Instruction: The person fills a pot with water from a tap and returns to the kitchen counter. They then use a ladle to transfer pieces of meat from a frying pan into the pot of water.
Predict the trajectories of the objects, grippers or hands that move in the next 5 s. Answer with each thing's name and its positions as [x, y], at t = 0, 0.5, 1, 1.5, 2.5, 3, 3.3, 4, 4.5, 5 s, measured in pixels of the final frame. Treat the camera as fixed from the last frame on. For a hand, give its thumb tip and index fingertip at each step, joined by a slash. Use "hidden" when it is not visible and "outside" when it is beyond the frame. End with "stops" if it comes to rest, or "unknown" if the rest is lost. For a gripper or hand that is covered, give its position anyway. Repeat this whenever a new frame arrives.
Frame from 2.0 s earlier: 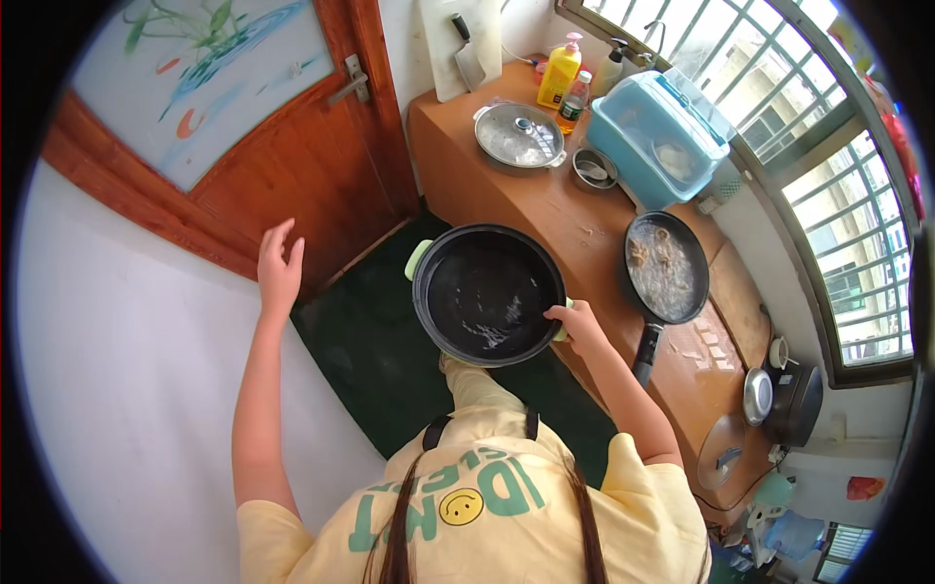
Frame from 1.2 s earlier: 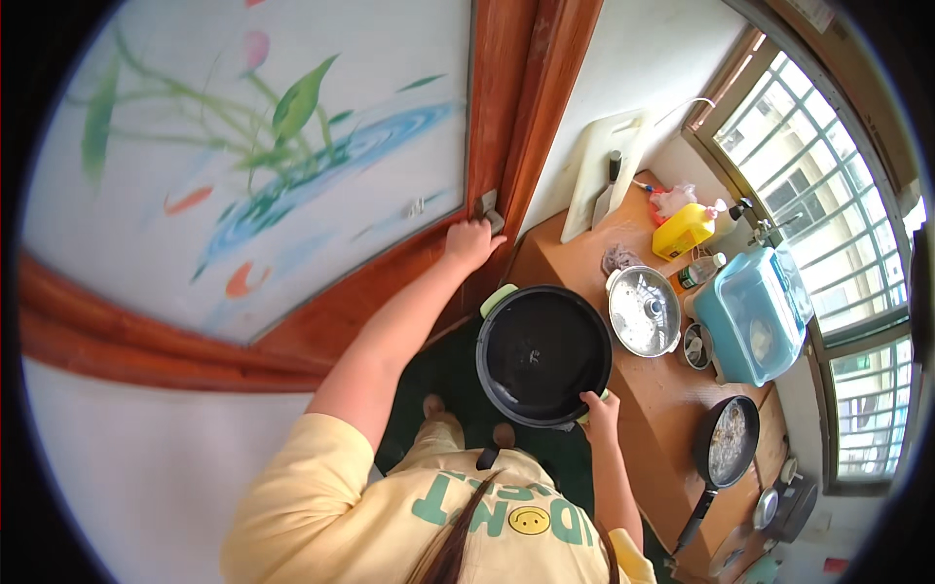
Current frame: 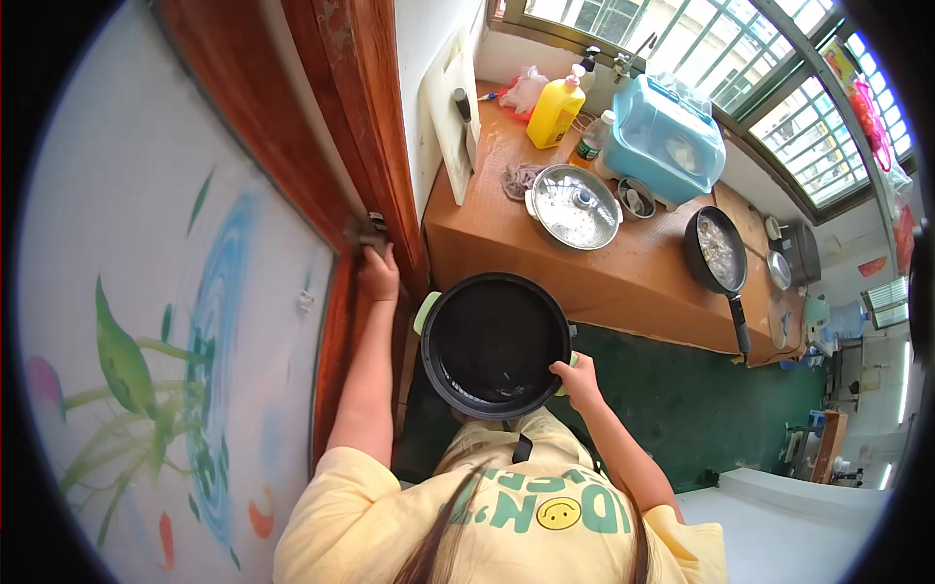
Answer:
green pot with black interior: [495, 345] [416, 353] [338, 291] [331, 216] [254, 103] [186, 259] [170, 284] [190, 327] [189, 331] [189, 337]
wooden door with painted glass panel: [226, 350] [176, 419] [184, 453] [169, 444] [137, 387] [98, 356] stops
orange dishcloth with gray trim: hidden hidden hidden [73, 340] [73, 340] [73, 340] [73, 340] [73, 340] [52, 328] [52, 299]
left hand: [389, 243]/[371, 247] [222, 274]/[214, 282] [196, 345]/[191, 352] [193, 385]/[190, 394] [176, 380]/[173, 391] [167, 307]/[168, 321] [168, 314]/[177, 327] [198, 345]/[203, 353] [198, 338]/[204, 347] [199, 348]/[203, 352]
right hand: [551, 366]/[548, 360] [472, 357]/[468, 353] [375, 285]/[376, 285] [355, 213]/[358, 212] [248, 100]/[249, 96] [187, 228]/[191, 227] [159, 256]/[160, 260] [131, 317]/[132, 317] [43, 331]/[46, 328] [39, 314]/[42, 319]

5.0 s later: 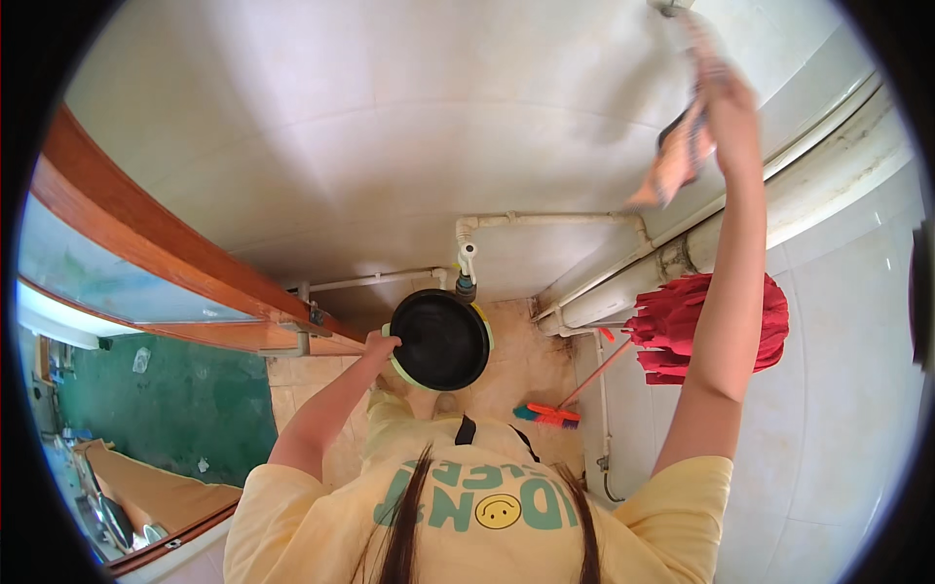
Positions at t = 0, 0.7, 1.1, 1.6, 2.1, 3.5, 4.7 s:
green pot with black interior: [438, 340] [440, 338] [439, 339] [443, 339] [443, 336] [452, 331] [461, 334]
orange dishcloth with gray trim: [684, 143] [708, 126] [719, 124] [693, 110] [696, 60] [472, 336] [468, 337]
left hand: [398, 341]/[396, 337] [399, 335]/[399, 326] [397, 333]/[397, 325] [401, 329]/[401, 321] [402, 326]/[402, 318] [407, 325]/[409, 317] [417, 329]/[420, 322]
right hand: [699, 65]/[688, 72] [731, 54]/[718, 50] [742, 87]/[729, 82] [715, 49]/[723, 79] outside/[722, 25] [454, 361]/[453, 350] [469, 335]/[472, 329]

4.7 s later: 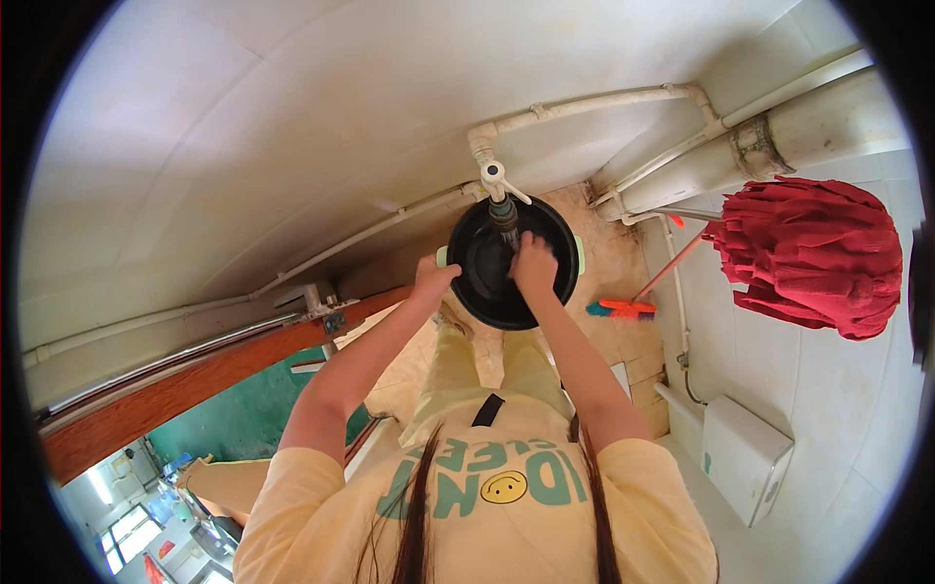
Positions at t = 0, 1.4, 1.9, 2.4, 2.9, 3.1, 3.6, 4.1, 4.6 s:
green pot with black interior: [511, 263] [492, 247] [499, 250] [497, 251] [476, 260] [476, 264] [428, 258] [398, 226] [368, 247]
orange dishcloth with gray trim: [520, 260] [505, 242] [465, 251] [505, 238] [562, 190] [545, 169] [545, 199] [612, 166] [696, 41]
left hand: [458, 269]/[460, 259] [444, 247]/[443, 245] [453, 251]/[451, 248] [454, 255]/[451, 252] [434, 257]/[430, 259] [433, 258]/[428, 263] [422, 251]/[411, 249] [411, 259]/[411, 257] [387, 281]/[387, 280]
right hand: [521, 258]/[523, 251] [497, 238]/[503, 225] [469, 263]/[460, 247] [513, 220]/[505, 211] [552, 164]/[555, 166] [536, 154]/[545, 153] [531, 178]/[533, 181] [616, 150]/[603, 127] outside/[682, 10]

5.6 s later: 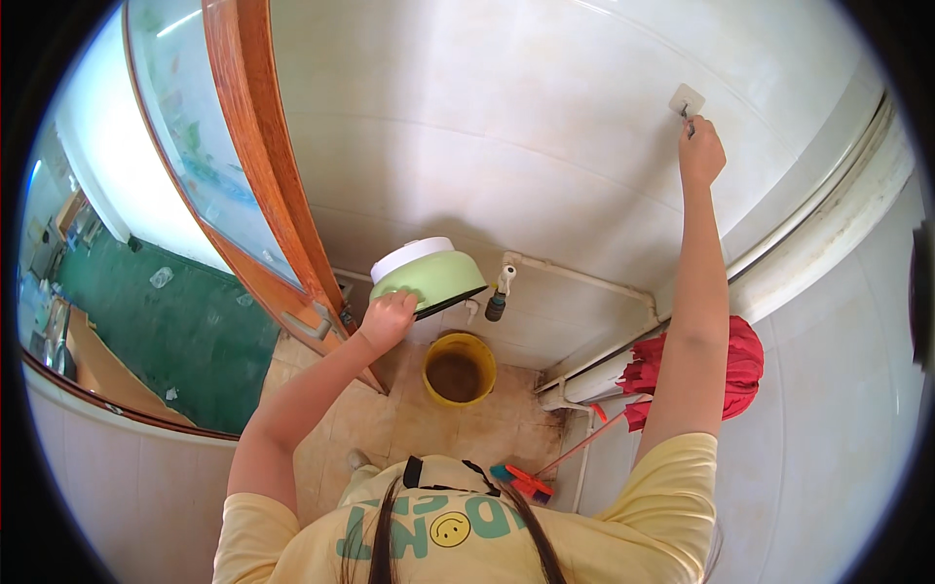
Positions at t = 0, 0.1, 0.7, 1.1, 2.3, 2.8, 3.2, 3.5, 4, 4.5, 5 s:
green pot with black interior: [427, 280] [428, 281] [419, 320] [394, 361] [162, 335] [126, 288] [105, 256] [92, 235] [62, 288] [53, 358] [57, 396]
wooden door with painted glass panel: [234, 182] [234, 182] [234, 182] [234, 182] [265, 179] [200, 167] hidden hidden hidden [109, 250] [109, 250]
orange dishcloth with gray trim: [690, 128] [681, 128] [625, 193] [625, 193] hidden hidden hidden hidden hidden hidden hidden
left hand: [409, 311]/[410, 305] [411, 314]/[410, 307] [407, 359]/[404, 350] [395, 395]/[390, 387] [166, 351]/[160, 353] [131, 300]/[125, 301] [111, 271]/[105, 268] [88, 246]/[85, 249] [61, 295]/[62, 298] [54, 358]/[57, 363] [59, 399]/[62, 403]
right hand: [688, 123]/[691, 125] [680, 128]/[685, 130] [535, 218]/[565, 189] [371, 299]/[365, 276] [362, 262]/[360, 237] [196, 268]/[198, 263] [175, 221]/[176, 218] [185, 241]/[189, 242] [173, 221]/[176, 221] [135, 239]/[138, 239] [118, 249]/[120, 250]

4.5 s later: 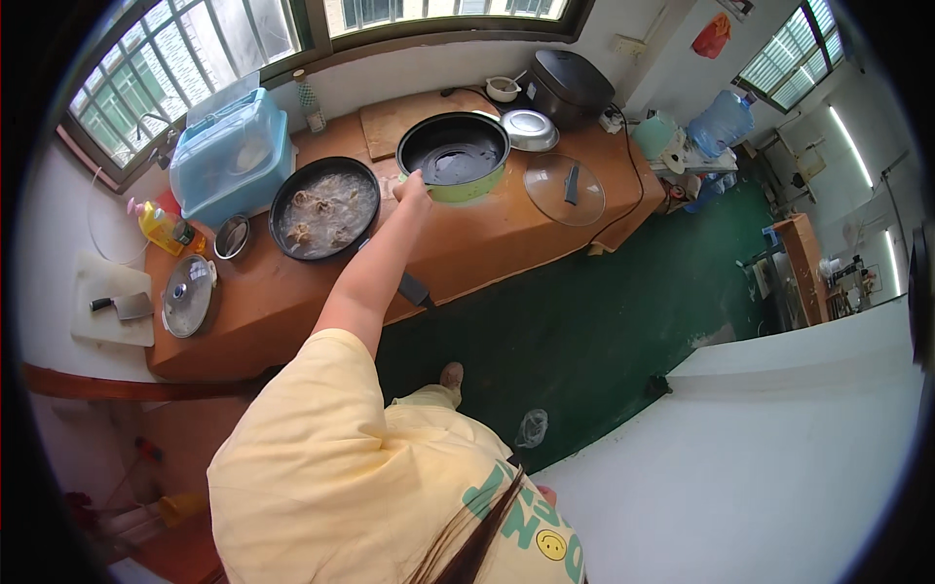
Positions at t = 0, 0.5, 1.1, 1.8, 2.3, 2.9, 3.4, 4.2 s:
green pot with black interior: [453, 155] [423, 131] [411, 119] [414, 102] stops
left hand: [418, 168]/[413, 173] [394, 139]/[390, 144] [376, 126]/[373, 132] [452, 218]/[457, 218] [390, 370]/[384, 364] [409, 277]/[410, 287] [413, 270]/[414, 280] [416, 272]/[412, 280]
right hand: [533, 485]/[533, 486] [567, 433]/[565, 436] [616, 351]/[615, 354] [596, 364]/[599, 370] [550, 294]/[553, 291] [446, 327]/[450, 321] [435, 315]/[441, 320] [437, 317]/[450, 320]

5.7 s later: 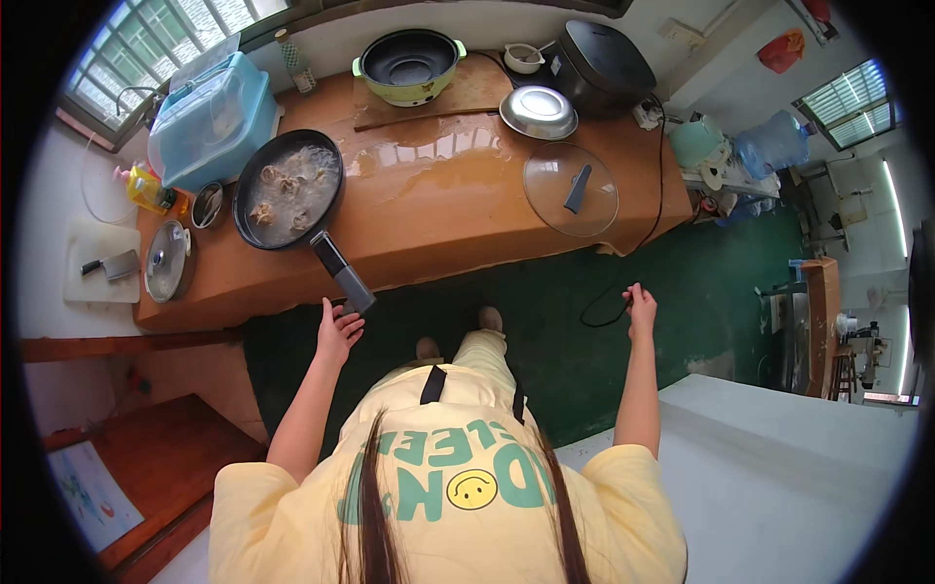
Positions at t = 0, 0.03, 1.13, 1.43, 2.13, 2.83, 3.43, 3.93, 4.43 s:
black power cord: [614, 304] [617, 300] [639, 224] [656, 241] [650, 220] [743, 141] [730, 136] [719, 180] [704, 184]
left hand: [326, 298]/[345, 305] [323, 305]/[340, 312] [419, 418]/[420, 425] [406, 401]/[407, 409] [422, 369]/[418, 376] [451, 361]/[447, 369] [535, 369]/[532, 376] [559, 332]/[554, 339] [552, 354]/[540, 368]
right hand: [629, 284]/[621, 290] [645, 278]/[637, 284] [637, 217]/[643, 219] [669, 231]/[671, 235] [650, 218]/[654, 222] [758, 153]/[762, 153] [744, 141]/[748, 142] [727, 158]/[726, 161] [723, 183]/[725, 186]

